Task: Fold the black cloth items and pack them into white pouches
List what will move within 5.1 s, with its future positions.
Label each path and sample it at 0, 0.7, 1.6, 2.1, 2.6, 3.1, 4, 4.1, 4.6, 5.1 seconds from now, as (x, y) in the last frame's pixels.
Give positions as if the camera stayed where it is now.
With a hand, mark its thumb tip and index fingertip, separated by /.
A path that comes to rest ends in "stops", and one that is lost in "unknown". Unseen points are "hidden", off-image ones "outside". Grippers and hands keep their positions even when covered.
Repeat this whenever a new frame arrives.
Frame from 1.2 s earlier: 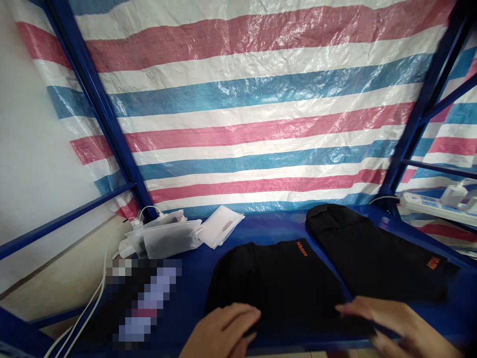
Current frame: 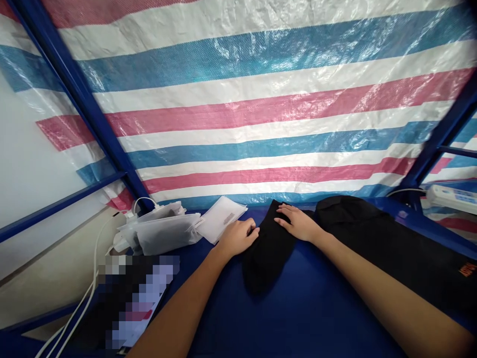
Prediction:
black balaclava with orange logo: (268, 249) (270, 251) (266, 226) (271, 212) (268, 218) (266, 223) (267, 229) (266, 234) (269, 246) (269, 247)
left hand: (257, 229)/(254, 233) (257, 229)/(255, 233) (256, 233)/(259, 230) (269, 232)/(270, 224) (261, 221)/(259, 211) (256, 224)/(256, 209) (260, 225)/(258, 211) (260, 224)/(257, 209) (264, 231)/(262, 218) (263, 238)/(265, 222)
right hand: (277, 218)/(275, 212) (263, 238)/(263, 232) (270, 223)/(269, 237) (278, 210)/(268, 214) (269, 216)/(270, 209) (270, 216)/(275, 200) (270, 222)/(268, 213) (269, 225)/(270, 218) (270, 226)/(273, 224) (267, 236)/(273, 225)

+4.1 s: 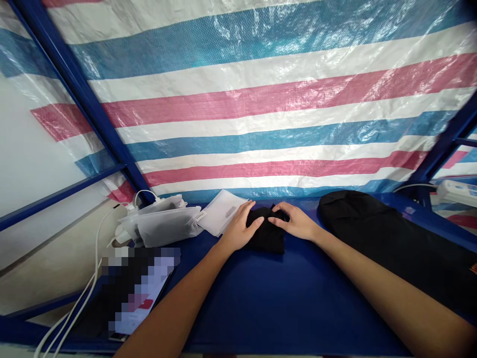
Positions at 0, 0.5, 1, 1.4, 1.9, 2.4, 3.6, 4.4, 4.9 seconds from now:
black balaclava with orange logo: (267, 229) (269, 240) (269, 242) (270, 240) (270, 211) (267, 213) (267, 213) (267, 212) (262, 214)
left hand: (261, 219)/(258, 203) (264, 225)/(263, 212) (264, 232)/(266, 216) (265, 229)/(268, 211) (255, 215)/(268, 211) (267, 224)/(267, 225) (270, 227)/(271, 222) (265, 226)/(273, 216) (263, 220)/(266, 211)
right hand: (270, 219)/(271, 213) (271, 220)/(274, 219) (268, 230)/(274, 220) (269, 231)/(278, 221) (281, 214)/(270, 212) (271, 230)/(273, 225) (274, 215)/(270, 208) (271, 224)/(272, 214) (267, 226)/(261, 218)

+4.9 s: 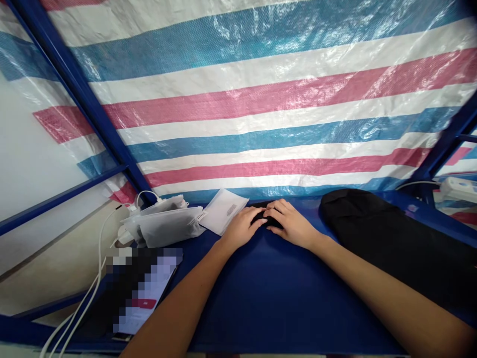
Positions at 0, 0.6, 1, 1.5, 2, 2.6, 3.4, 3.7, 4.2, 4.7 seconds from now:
black balaclava with orange logo: (264, 214) (268, 213) (268, 217) (261, 218) (269, 217) (269, 220) (270, 221) (269, 218) (271, 213) (268, 218)
translucent white pouch: (223, 211) (223, 211) (223, 211) (223, 211) (223, 211) (223, 211) (223, 211) (223, 211) (228, 205) (241, 205)
left hand: (265, 220)/(268, 211) (264, 222)/(269, 212) (265, 224)/(265, 212) (264, 220)/(265, 212) (259, 225)/(267, 211) (261, 228)/(266, 215) (264, 223)/(266, 213) (246, 212)/(246, 212) (237, 213)/(243, 209) (244, 209)/(248, 202)
right hand: (269, 226)/(262, 218) (271, 222)/(271, 215) (272, 224)/(267, 214) (270, 225)/(256, 212) (270, 226)/(267, 210) (272, 230)/(269, 216) (273, 233)/(276, 218) (271, 228)/(277, 214) (273, 223)/(280, 210) (271, 230)/(270, 210)

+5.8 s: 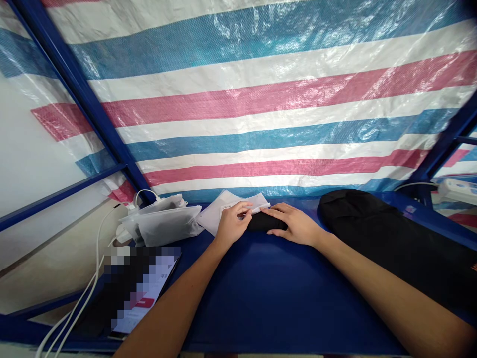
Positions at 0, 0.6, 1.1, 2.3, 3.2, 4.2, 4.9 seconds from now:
black balaclava with orange logo: (267, 222) (267, 222) (267, 223) (272, 209) (272, 219) (267, 215) (271, 212)
translucent white pouch: (252, 204) (253, 203) (255, 203) (250, 203) (257, 206) (258, 210) (267, 213)
left hand: (252, 212)/(255, 206) (253, 212)/(256, 205) (250, 210)/(256, 202) (241, 212)/(253, 190) (256, 220)/(267, 204) (260, 226)/(264, 203) (259, 217)/(269, 209)
right hand: (269, 233)/(259, 209) (269, 233)/(259, 209) (269, 233)/(259, 214) (270, 215)/(267, 199) (267, 220)/(270, 196) (277, 217)/(264, 209) (273, 219)/(262, 206)

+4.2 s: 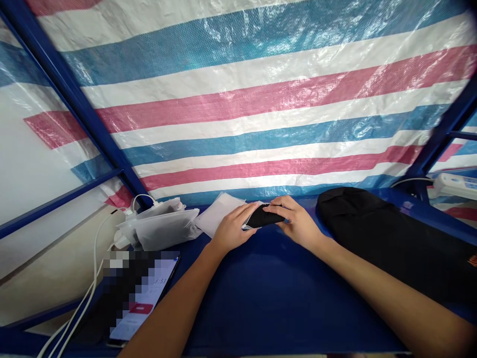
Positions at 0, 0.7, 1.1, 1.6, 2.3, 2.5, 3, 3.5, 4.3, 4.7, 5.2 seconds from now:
black balaclava with orange logo: (265, 216) (269, 213) (268, 213) (273, 201) hidden hidden hidden hidden hidden hidden hidden
translucent white pouch: (252, 213) (260, 215) (260, 215) (266, 207) (272, 210) (268, 212) (268, 204) (280, 191) (194, 210) (204, 204) (204, 204)
stack of flat white pouches: (217, 213) (217, 213) (217, 213) (217, 213) (217, 213) (217, 213) (217, 213) (234, 217) (254, 221) (238, 227) (249, 229)
left hand: (258, 227)/(262, 203) (257, 218)/(266, 210) (254, 217)/(264, 208) (254, 210)/(257, 214) (260, 222)/(271, 214) (260, 219)/(271, 210) (237, 204)/(242, 201) (234, 214)/(229, 213) (253, 229)/(253, 214) (275, 243)/(274, 223) (246, 215)/(248, 205)
right hand: (274, 217)/(262, 210) (271, 219)/(260, 207) (268, 221)/(258, 211) (279, 207)/(271, 203) (266, 227)/(257, 221) (275, 215)/(267, 211) (292, 193)/(294, 196) (301, 183)/(304, 186) (202, 202)/(206, 206) (237, 194)/(238, 193) (259, 210)/(258, 201)

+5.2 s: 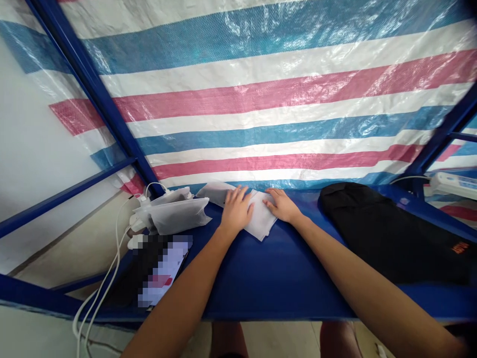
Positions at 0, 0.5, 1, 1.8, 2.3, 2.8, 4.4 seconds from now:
stack of flat white pouches: (259, 216) (257, 215) (260, 217) (244, 202) (245, 215) stops
black balaclava with orange logo: (388, 233) (388, 233) (388, 233) (393, 236) (316, 252) (307, 281) (311, 271)
left hand: (254, 205)/(255, 196) (230, 200)/(232, 200) (257, 205)/(257, 200) (256, 216)/(257, 203) (296, 274)/(295, 251) (274, 339)/(302, 324) (297, 250)/(293, 229)
right hand: (265, 201)/(263, 192) (266, 204)/(264, 197) (266, 202)/(264, 196) (336, 202)/(333, 199) (339, 299)/(311, 260) (410, 328)/(379, 314) (290, 232)/(278, 226)

